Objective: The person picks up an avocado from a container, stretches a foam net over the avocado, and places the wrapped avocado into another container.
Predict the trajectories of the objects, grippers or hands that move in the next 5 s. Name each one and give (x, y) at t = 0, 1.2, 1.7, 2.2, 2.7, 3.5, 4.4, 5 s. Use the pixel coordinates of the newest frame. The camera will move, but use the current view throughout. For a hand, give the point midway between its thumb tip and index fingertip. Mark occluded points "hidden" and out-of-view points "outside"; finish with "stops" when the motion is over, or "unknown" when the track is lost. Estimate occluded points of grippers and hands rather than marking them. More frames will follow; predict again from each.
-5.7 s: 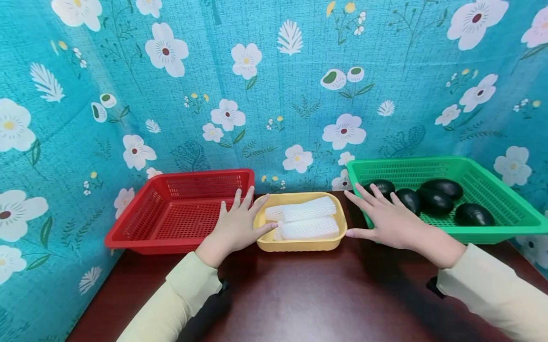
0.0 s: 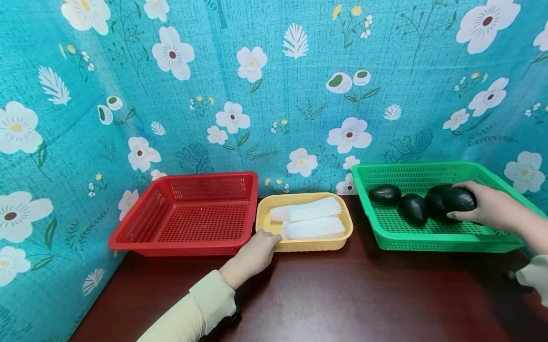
dark green avocado: (459, 200) (394, 216) (369, 237) (354, 251) (338, 263) (319, 284) (314, 283) (313, 281)
left hand: (282, 247) (284, 249) (288, 247) (291, 244) (294, 232) (304, 229) (306, 228) (306, 224)
right hand: (460, 201) (388, 217) (361, 237) (345, 254) (332, 266) (315, 286) (310, 286) unknown

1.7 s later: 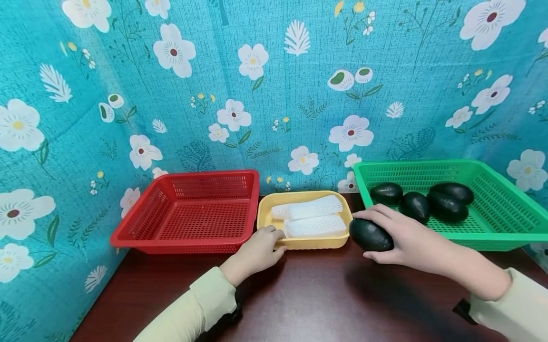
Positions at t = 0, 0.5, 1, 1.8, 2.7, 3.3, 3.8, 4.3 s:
dark green avocado: (371, 236) (355, 250) (339, 261) (320, 282) (315, 281) (315, 279) stops
white foam net sleeve: (315, 226) (315, 226) (315, 226) (315, 226) (319, 224) (318, 224) (316, 218) (314, 214)
left hand: (290, 245) (292, 242) (295, 230) (305, 228) (308, 227) (307, 222) (304, 216) (299, 214)
right hand: (362, 236) (346, 253) (333, 264) (317, 284) (311, 284) unknown

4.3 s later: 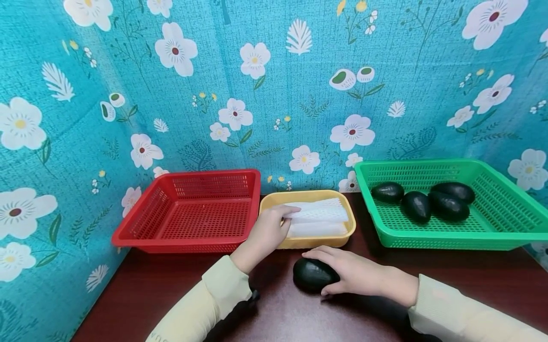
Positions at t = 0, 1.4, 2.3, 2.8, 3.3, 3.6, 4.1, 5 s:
white foam net sleeve: (316, 214) (307, 221) (299, 245) (292, 256) (291, 259) stops
left hand: (301, 213) (285, 226) (292, 234) (303, 246) (295, 245) (286, 242) (294, 248) (289, 250)
right hand: (317, 274) (346, 226) (324, 249) (312, 255) (315, 258) (320, 263) (315, 265) (324, 266)

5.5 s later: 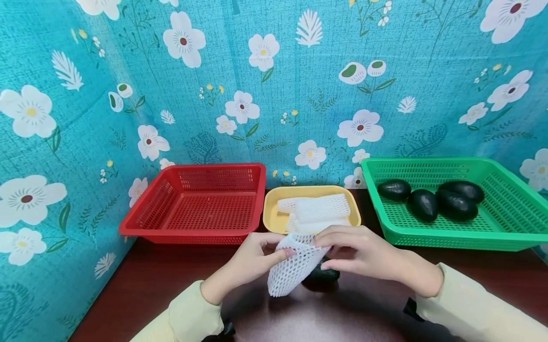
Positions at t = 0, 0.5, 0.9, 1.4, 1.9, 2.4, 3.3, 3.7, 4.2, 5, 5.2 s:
dark green avocado: (321, 276) (321, 276) (321, 276) (321, 276) (321, 276) (321, 276) (318, 267) (318, 267) (323, 258) (326, 249) (325, 252)
white foam net sleeve: (294, 262) (293, 255) (292, 253) (291, 254) (287, 249) (278, 239) (273, 250) (273, 251) (274, 252) (283, 256) (283, 257)
left hand: (301, 251) (308, 246) (301, 246) (298, 246) (303, 249) (288, 244) (280, 255) (279, 254) (281, 255) (290, 261) (291, 261)
right hand: (323, 261) (321, 257) (324, 259) (323, 262) (314, 253) (321, 243) (318, 269) (318, 268) (323, 259) (325, 250) (323, 253)

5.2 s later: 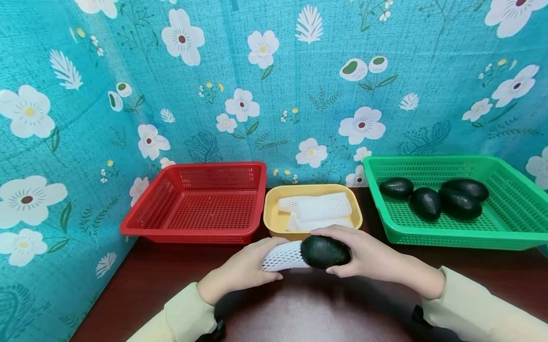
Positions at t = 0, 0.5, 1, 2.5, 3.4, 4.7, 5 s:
dark green avocado: (325, 252) (322, 254) (316, 255) (310, 254) (306, 251) (306, 244) (305, 247)
white foam net sleeve: (283, 256) (289, 255) (291, 255) (297, 255) (297, 251) (298, 245) (300, 247)
left hand: (292, 260) (300, 257) (305, 255) (305, 254) (305, 252) (302, 246) (305, 247)
right hand: (323, 252) (316, 254) (317, 255) (320, 254) (324, 251) (331, 243) (330, 246)

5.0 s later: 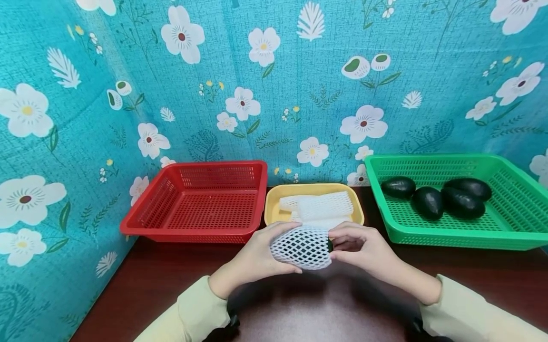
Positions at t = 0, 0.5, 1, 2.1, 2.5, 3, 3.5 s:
dark green avocado: (307, 247) (306, 248) (307, 249) (306, 249) (307, 250) (306, 245) (293, 230)
white foam net sleeve: (301, 247) (303, 248) (305, 249) (306, 249) (307, 250) (308, 245) (295, 230)
left hand: (306, 247) (308, 249) (305, 251) (307, 248) (308, 249) (309, 246) (296, 228)
right hand: (332, 246) (333, 246) (340, 247) (334, 252) (337, 251) (353, 238) (391, 210)

